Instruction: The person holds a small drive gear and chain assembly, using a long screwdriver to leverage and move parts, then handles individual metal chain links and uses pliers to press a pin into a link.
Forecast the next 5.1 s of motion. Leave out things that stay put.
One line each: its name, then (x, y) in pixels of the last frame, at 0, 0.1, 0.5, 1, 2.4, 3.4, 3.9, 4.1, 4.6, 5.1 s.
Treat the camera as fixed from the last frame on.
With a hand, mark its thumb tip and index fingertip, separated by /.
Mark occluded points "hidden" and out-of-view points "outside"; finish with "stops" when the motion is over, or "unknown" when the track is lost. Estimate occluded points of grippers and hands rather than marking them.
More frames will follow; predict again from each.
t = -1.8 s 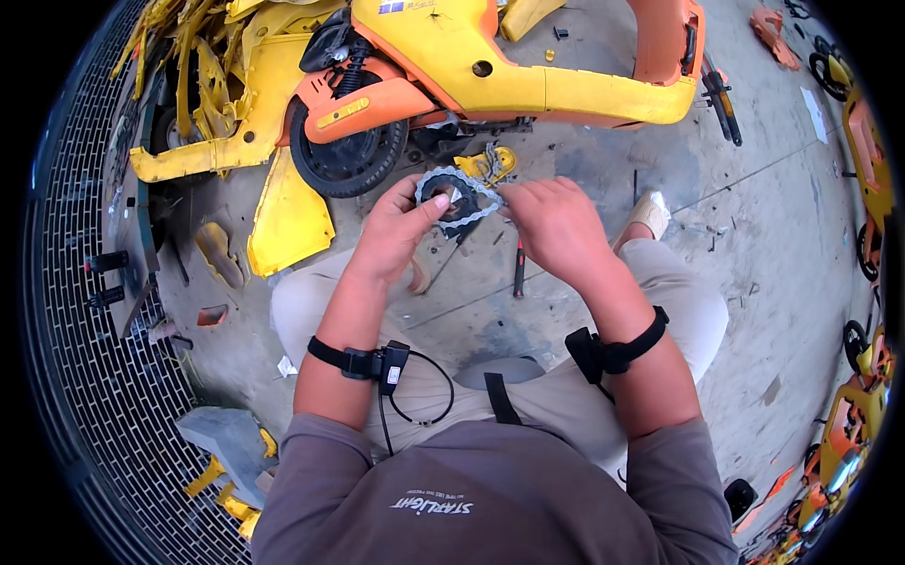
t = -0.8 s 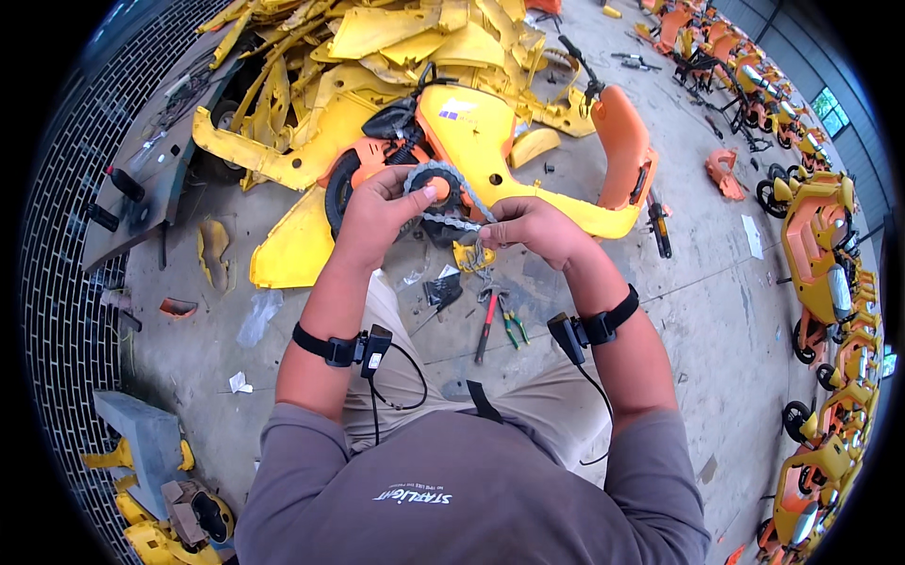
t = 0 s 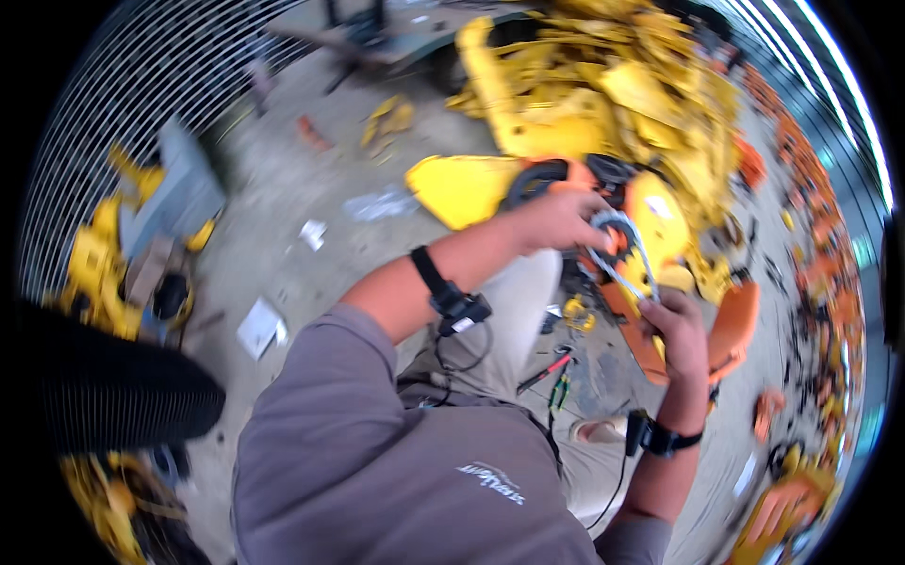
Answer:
small black gear with silver chain: (619, 247) (583, 265) (523, 271) (517, 293) (526, 312) (574, 415) (584, 406) (605, 416) (610, 396) (601, 392)
left hand: (610, 247)/(620, 227) (569, 270)/(583, 250) (507, 275)/(517, 247) (504, 308)/(516, 285) (508, 321)/(517, 296) (552, 400)/(560, 390) (562, 399)/(568, 385) (573, 397)/(571, 383) (711, 256)/(700, 290) (663, 292)/(654, 307)
right hand: (646, 301)/(642, 313) (622, 307)/(625, 317) (572, 295)/(582, 303) (551, 295)/(560, 299) (587, 339)/(602, 340) (596, 449)/(601, 448) (604, 440)/(609, 439) (612, 443)/(615, 447) (628, 415)/(627, 421) (618, 412)/(612, 419)

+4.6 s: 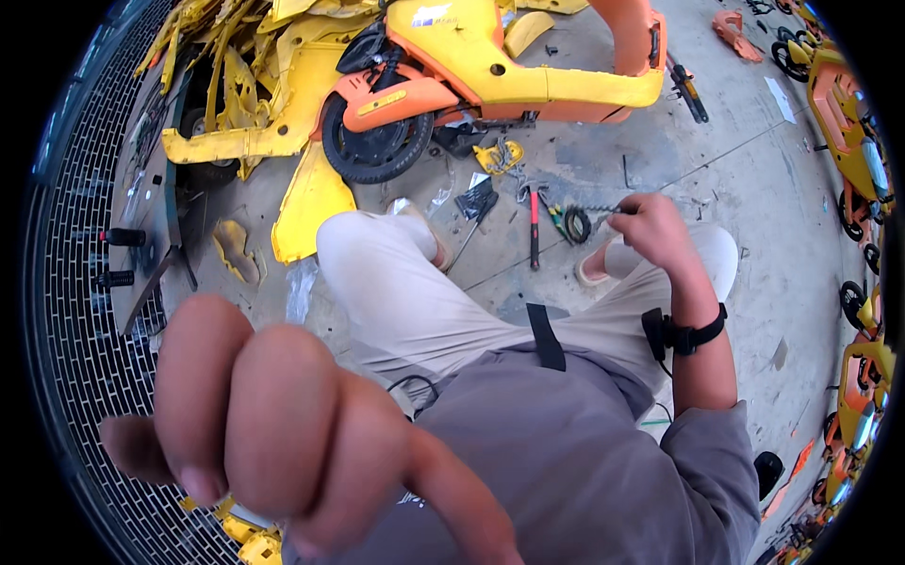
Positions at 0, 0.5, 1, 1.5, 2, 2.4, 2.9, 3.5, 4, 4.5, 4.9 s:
left hand: (125, 425)/(184, 439) (195, 497)/(223, 488) (212, 484)/(232, 470) (218, 487)/(228, 471) (244, 504)/(241, 484) (256, 515)/(244, 488) (265, 534)/(242, 507) (282, 534)/(244, 514) (295, 534)/(255, 517) (305, 551)/(261, 533) (302, 558)/(274, 544)

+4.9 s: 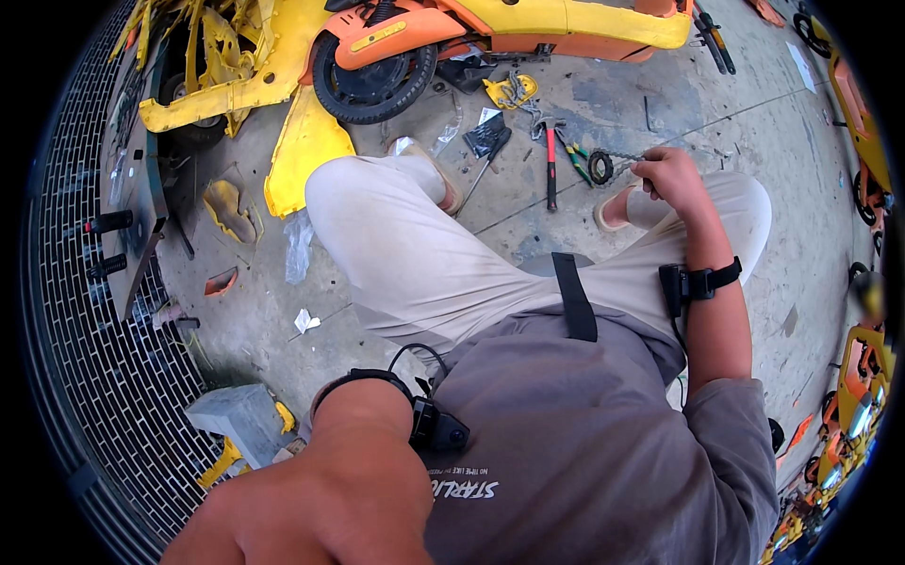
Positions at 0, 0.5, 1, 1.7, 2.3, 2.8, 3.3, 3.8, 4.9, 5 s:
small black gear with silver chain: (602, 165) (601, 166) (599, 165) (599, 165) (599, 165) (595, 157) (573, 80) (606, 107) (583, 40) (575, 33)
small metal hub ring: (438, 86) (438, 86) (438, 86) (438, 86) (438, 86) (438, 86) (438, 86) hidden outside outside
left hand: outside outside (255, 161)/(305, 175) (436, 156)/(341, 116) (443, 130)/(377, 96) (432, 80)/(418, 82) (467, 117)/(467, 125) (438, 104)/(425, 105) (528, 35)/(532, 42) (534, 36)/(530, 38)
right hand: (636, 166)/(638, 167) (634, 166)/(637, 169) (636, 167)/(640, 178) (634, 165)/(637, 174) (634, 164)/(637, 174) (633, 158)/(635, 165) (602, 81)/(610, 83) (634, 113)/(635, 106) (623, 40)/(624, 53) (621, 26)/(620, 38)

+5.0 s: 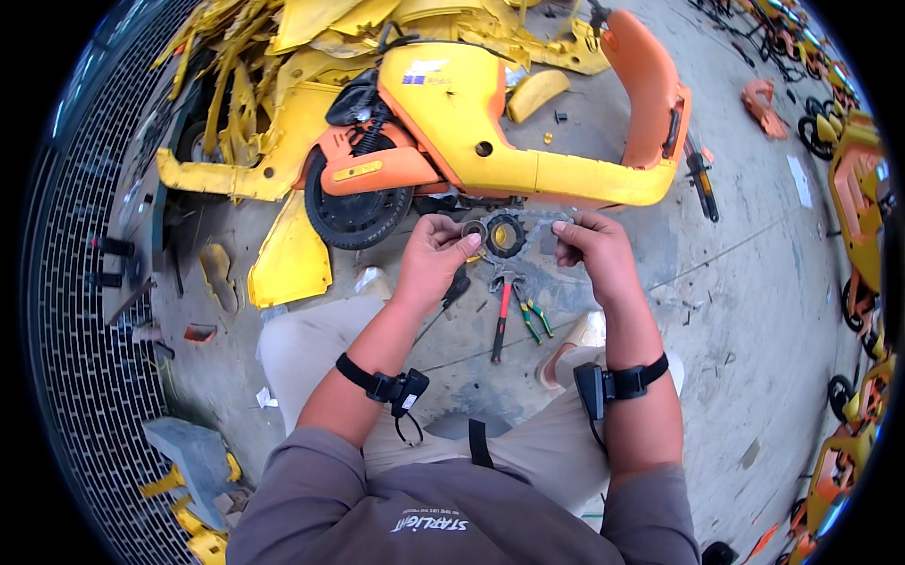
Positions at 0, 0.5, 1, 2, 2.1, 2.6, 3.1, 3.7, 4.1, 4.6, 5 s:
small black gear with silver chain: (508, 233) (498, 243) (474, 235) (476, 240) (476, 240) (478, 239) (478, 239) (460, 219) (449, 220) (471, 229) (494, 239)
small metal hub ring: (472, 233) (469, 241) (462, 239) (466, 244) (467, 245) (470, 246) (471, 246) (448, 220) (442, 214) (461, 228) (492, 245)
left hand: (468, 231)/(469, 227) (469, 243)/(469, 233) (465, 235)/(455, 221) (473, 242)/(467, 232) (472, 241)/(467, 231) (486, 247)/(473, 233) (487, 252)/(477, 231) (453, 220)/(447, 206) (441, 211)/(431, 198) (452, 221)/(456, 214) (482, 240)/(481, 230)
right hand: (559, 225)/(557, 237) (534, 213)/(528, 218) (512, 203)/(504, 210) (507, 208)/(501, 213) (507, 207)/(502, 212) (508, 207)/(500, 210) (509, 210)/(500, 213) (513, 214)/(505, 218) (485, 246)/(482, 253) (518, 218)/(506, 220) (515, 210)/(505, 213)

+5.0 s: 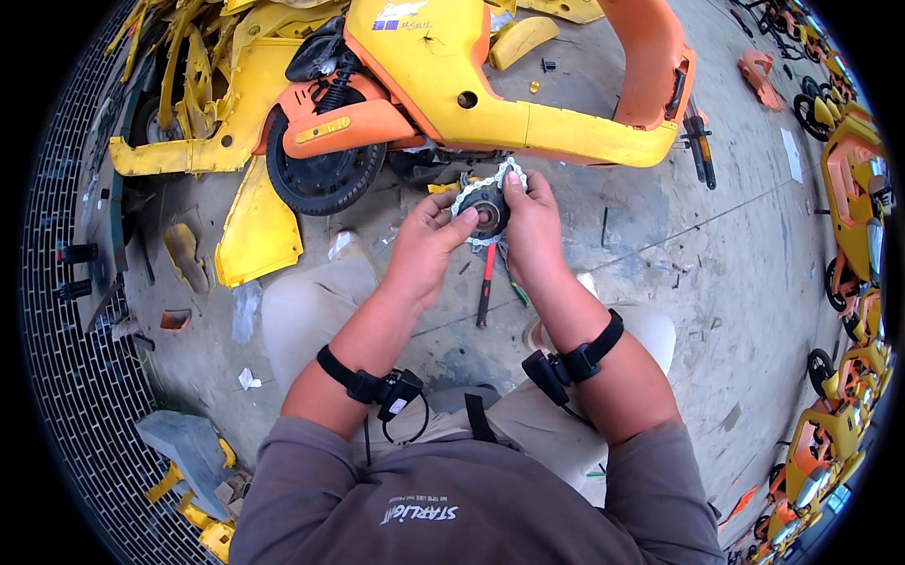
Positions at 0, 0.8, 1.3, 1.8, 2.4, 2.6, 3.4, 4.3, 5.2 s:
small black gear with silver chain: (486, 208) (508, 196) (564, 205) (556, 214) (789, 126) hidden hidden (845, 257) (829, 402)
small metal hub ring: (485, 216) (475, 244) (461, 266) (461, 266) hidden hidden hidden hidden hidden
left hand: (473, 211)/(470, 197) (470, 224)/(479, 221) (425, 257)/(416, 264) (521, 177)/(516, 189) (802, 124)/(757, 125) unknown
right hand: (511, 174)/(498, 176) (521, 177)/(526, 169) (597, 167)/(583, 168) (576, 186)/(565, 191) (841, 288)/(827, 300) (869, 376)/(858, 387) (821, 479)/(812, 476) (482, 522)/(470, 514) outside

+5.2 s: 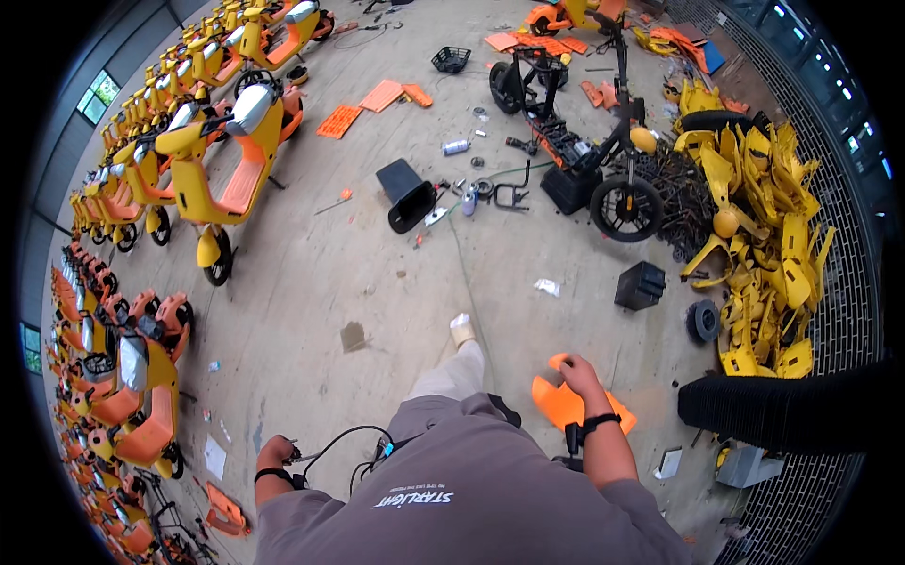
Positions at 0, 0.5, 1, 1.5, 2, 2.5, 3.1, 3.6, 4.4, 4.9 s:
small black gear with silver chain: (293, 453) (341, 235) (353, 280) (382, 272) (364, 241) (393, 255) (425, 213) (418, 188) (436, 183) (459, 208)
larger spoked sprocket ringed with chain: (481, 114) (481, 114) (481, 114) (481, 114) (481, 114) (481, 114) (481, 114) (481, 114) (489, 119) (453, 102)
left hand: (292, 450)/(295, 453) (334, 235)/(337, 227) (355, 273)/(350, 276) (384, 263)/(386, 274) (363, 234)/(367, 242) (387, 250)/(394, 256) (422, 207)/(416, 220) (416, 181)/(406, 195) (436, 177)/(426, 191) (459, 198)/(454, 219)
right hand: (561, 364)/(563, 362) (623, 353)/(621, 357) (600, 192)/(602, 196) (555, 150)/(557, 155) (554, 121)/(557, 125) (523, 97)/(526, 102) (498, 104)/(501, 107) (497, 115)/(500, 117) (484, 118)/(489, 118) (453, 89)/(452, 96)

